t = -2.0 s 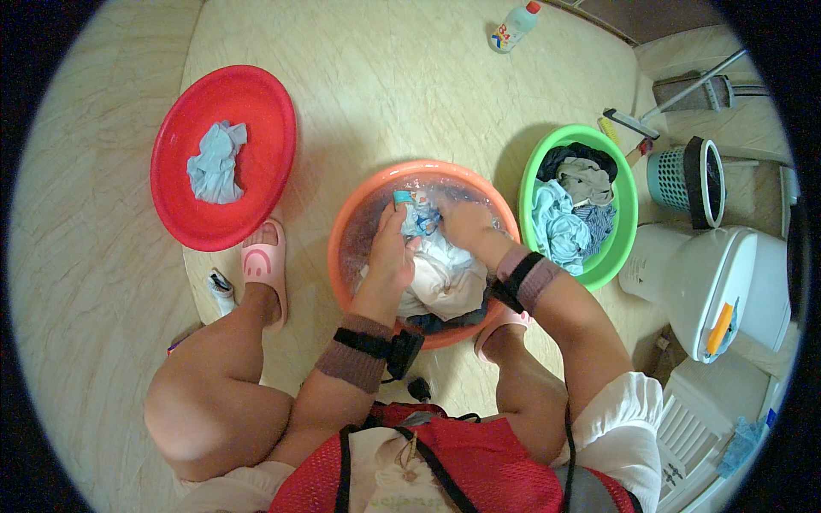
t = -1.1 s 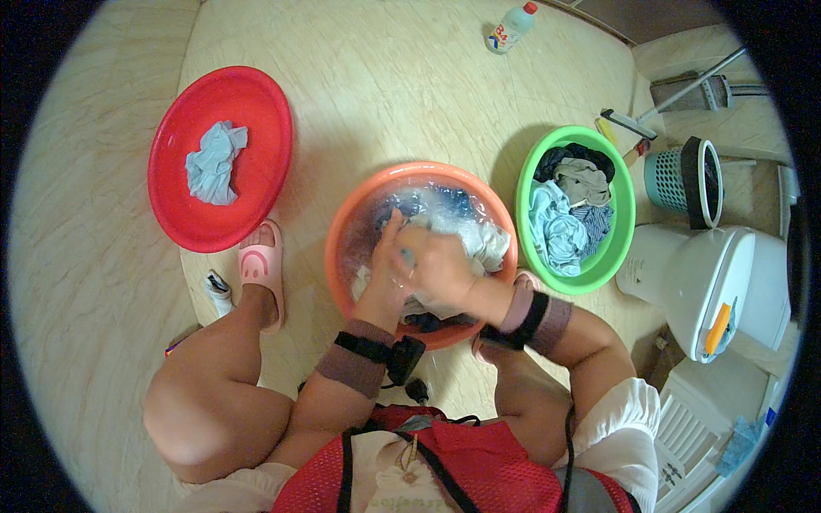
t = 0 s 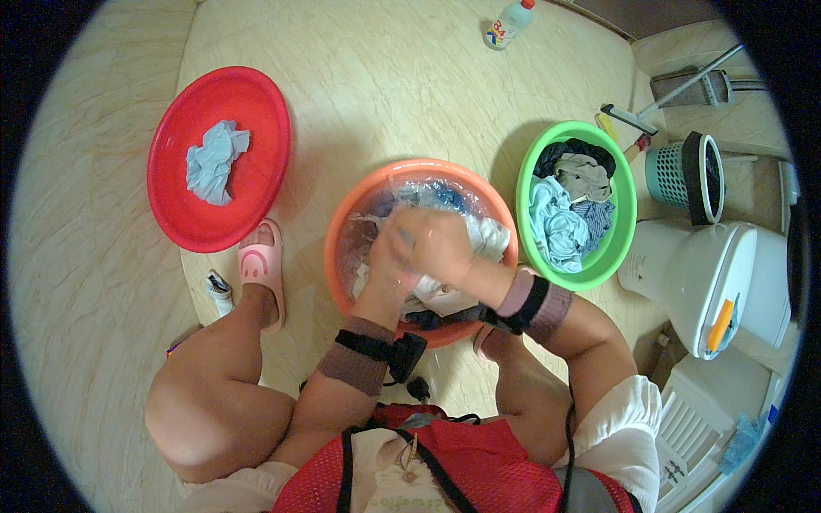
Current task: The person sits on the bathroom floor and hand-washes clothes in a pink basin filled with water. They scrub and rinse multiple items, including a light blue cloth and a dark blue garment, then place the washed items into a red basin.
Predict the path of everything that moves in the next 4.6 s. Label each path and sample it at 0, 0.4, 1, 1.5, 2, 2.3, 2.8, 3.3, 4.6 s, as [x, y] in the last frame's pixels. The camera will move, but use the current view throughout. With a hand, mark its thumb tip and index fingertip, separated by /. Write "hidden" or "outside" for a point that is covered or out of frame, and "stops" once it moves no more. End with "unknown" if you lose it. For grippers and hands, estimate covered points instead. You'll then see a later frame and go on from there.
light blue patterned cloth: [407, 237] [414, 241] [409, 209] [417, 242] [415, 205] [412, 211] [410, 236] [417, 220] [418, 233]
left hand: [396, 210]/[415, 204] [393, 207]/[411, 206] [382, 204]/[390, 194] [391, 205]/[424, 204] [379, 203]/[390, 197] [381, 205]/[393, 199] [410, 226]/[421, 215] [384, 205]/[406, 197] [398, 209]/[417, 204]
right hand: [394, 236]/[405, 231] [407, 222]/[420, 216] [416, 215]/[415, 198] [405, 221]/[412, 216] [441, 217]/[443, 202] [432, 215]/[429, 195] [397, 234]/[407, 232] [434, 208]/[443, 195] [424, 212]/[428, 201]

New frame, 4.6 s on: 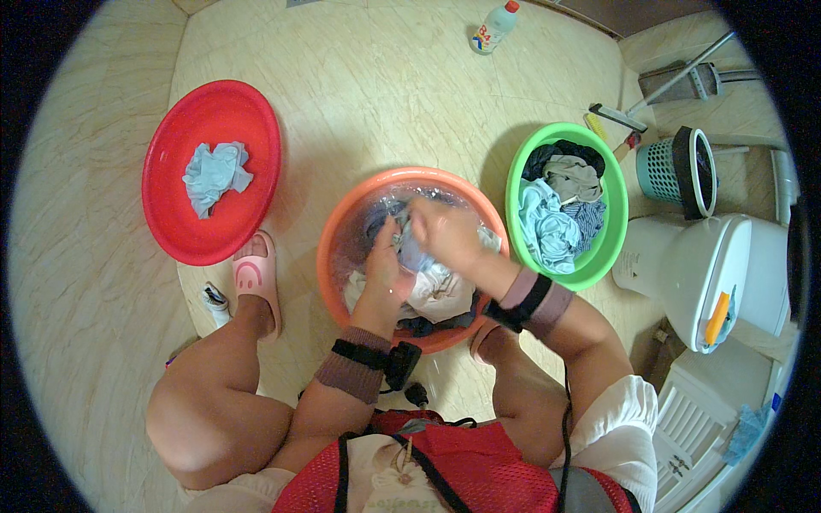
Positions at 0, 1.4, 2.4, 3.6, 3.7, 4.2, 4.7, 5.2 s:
light blue patterned cloth: [409, 241] [439, 231] [405, 241] [418, 222] [420, 219] [406, 243] [418, 222] [410, 220]
left hand: [388, 217]/[407, 211] [441, 233]/[452, 230] [394, 221]/[411, 211] [388, 215]/[398, 211] [385, 215]/[392, 210] [385, 215]/[396, 204] stops
right hand: [414, 219]/[418, 208] [429, 207]/[427, 197] [407, 233]/[405, 213] [443, 217]/[439, 196] [444, 230]/[434, 209] [398, 258]/[396, 233] [434, 216]/[431, 194] [419, 224]/[412, 201]

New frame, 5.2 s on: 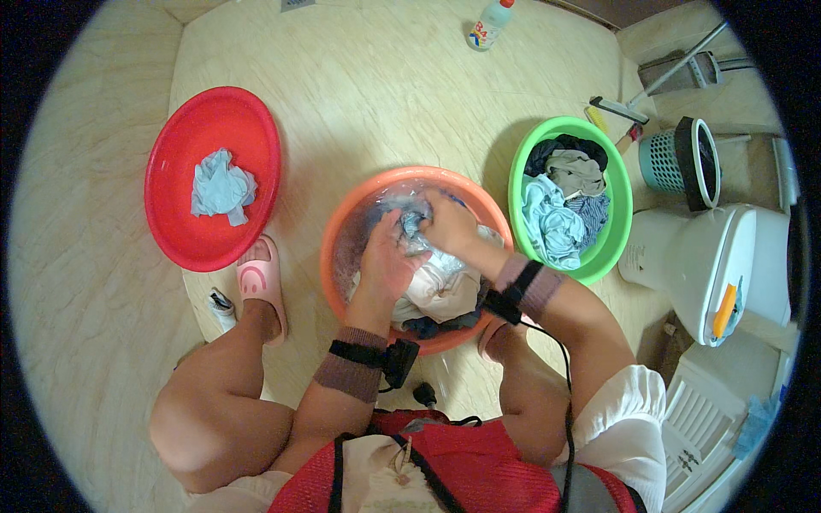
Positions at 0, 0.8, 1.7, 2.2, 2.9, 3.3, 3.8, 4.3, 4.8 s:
light blue patterned cloth: [412, 221] [421, 221] [420, 235] [417, 224] [451, 226] [462, 247] [401, 236] [215, 145] [215, 145]
dark blue underwear: hidden hidden hidden [377, 222] [377, 222] [377, 222] [384, 227] [389, 230] [411, 223]
left hand: [385, 214]/[401, 208] [385, 218]/[396, 211] [401, 218]/[420, 211] [393, 216]/[402, 214] [470, 235]/[452, 203] [485, 247]/[464, 230] [346, 200]/[380, 199] [350, 202]/[358, 194] [394, 246]/[374, 207]
right hand: [422, 223]/[414, 201] [445, 235]/[431, 214] [419, 222]/[419, 199] [434, 225]/[428, 212] [489, 178]/[433, 192] [469, 196]/[425, 223] [422, 200]/[396, 218] [405, 245]/[398, 220] [448, 229]/[444, 227]

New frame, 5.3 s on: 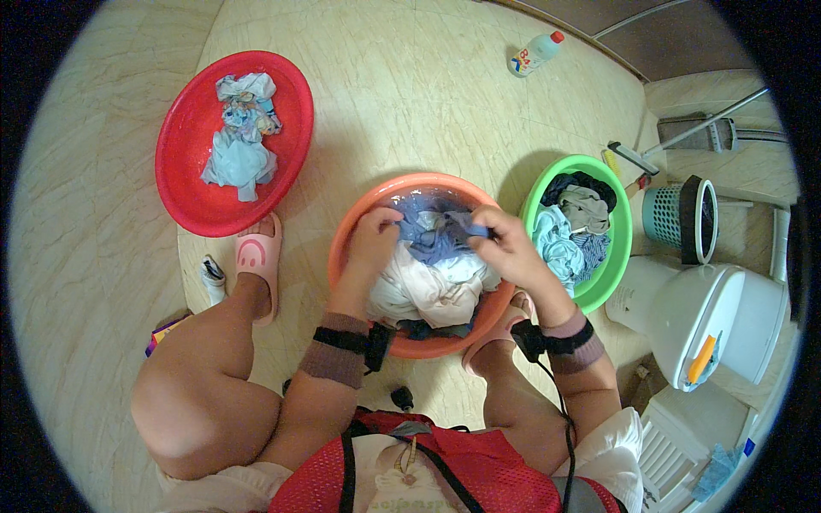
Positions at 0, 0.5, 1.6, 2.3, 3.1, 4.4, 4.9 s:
dark blue underwear: [434, 231] [422, 220] [451, 286] [428, 266] [436, 237] [444, 253] [456, 277]
left hand: [397, 232]/[401, 224] [401, 241]/[395, 228] [410, 242]/[372, 238] [325, 219]/[325, 197] [371, 228]/[381, 195] [358, 218]/[375, 187] [345, 227]/[361, 177]
right hand: [474, 244]/[475, 237] [445, 239]/[445, 233] [481, 236]/[481, 227] [507, 219]/[514, 214] [493, 210]/[492, 194] [532, 231]/[528, 233] [572, 229]/[567, 208]

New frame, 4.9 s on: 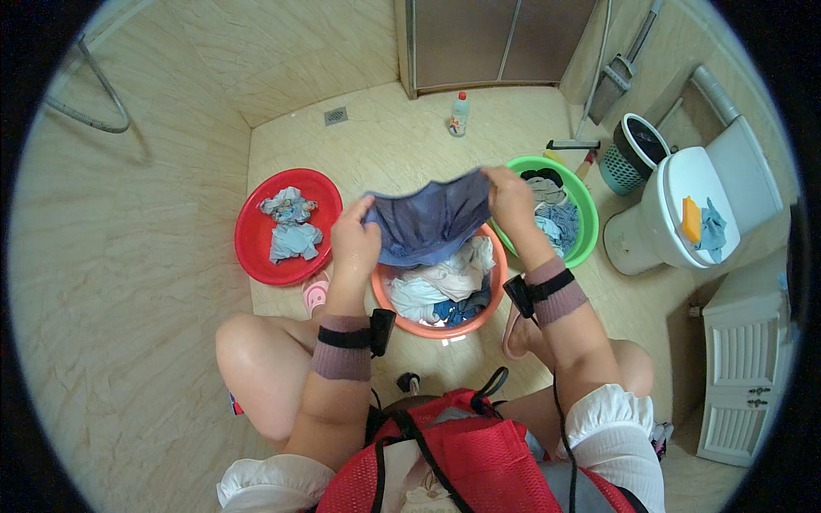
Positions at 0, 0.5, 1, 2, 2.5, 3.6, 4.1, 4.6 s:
dark blue underwear: [427, 222] [427, 255] [426, 260] [413, 237] [414, 227] [429, 198] [425, 194] [440, 234]
left hand: [367, 226]/[369, 200] [416, 280]/[406, 258] [423, 284]/[413, 281] [414, 217]/[422, 204] [371, 196]/[373, 189] [433, 186]/[428, 179] [380, 191]/[378, 179] [415, 240]/[411, 235]
right hand: [493, 184]/[482, 175] [455, 263]/[449, 254] [456, 269]/[457, 269] [433, 248]/[427, 217] [483, 172]/[483, 171] [436, 224]/[444, 173] [457, 195]/[456, 170] [451, 233]/[445, 218]

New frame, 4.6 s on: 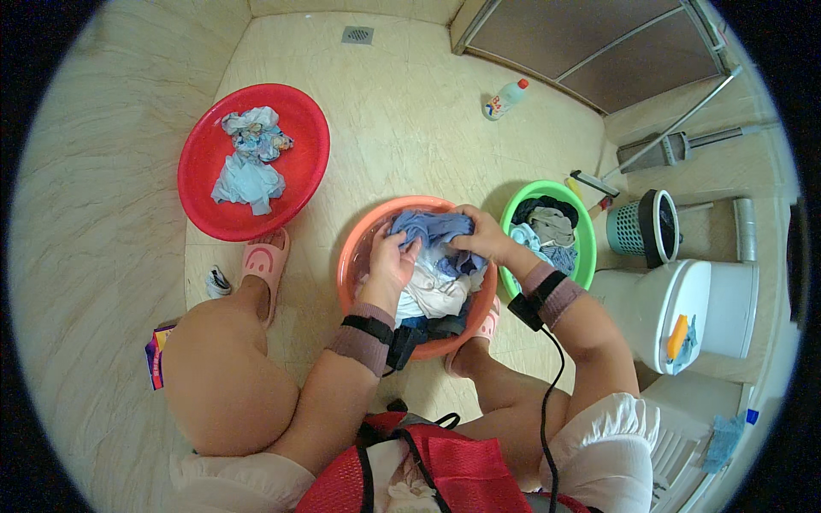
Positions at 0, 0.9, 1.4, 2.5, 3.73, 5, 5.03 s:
dark blue underwear: [434, 233] [418, 256] [420, 249] [425, 251] [408, 247] [422, 233] [419, 234]
left hand: [401, 229]/[396, 218] [396, 230]/[411, 227] [405, 243]/[420, 241] [386, 222]/[402, 221] [388, 235]/[393, 230] [383, 226]/[389, 226] [384, 227]/[390, 229]
right hand: [450, 243]/[447, 218] [409, 289]/[408, 270] [404, 263]/[410, 254] [403, 288]/[403, 269] [429, 259]/[424, 250] [448, 240]/[450, 228] [445, 245]/[446, 233]

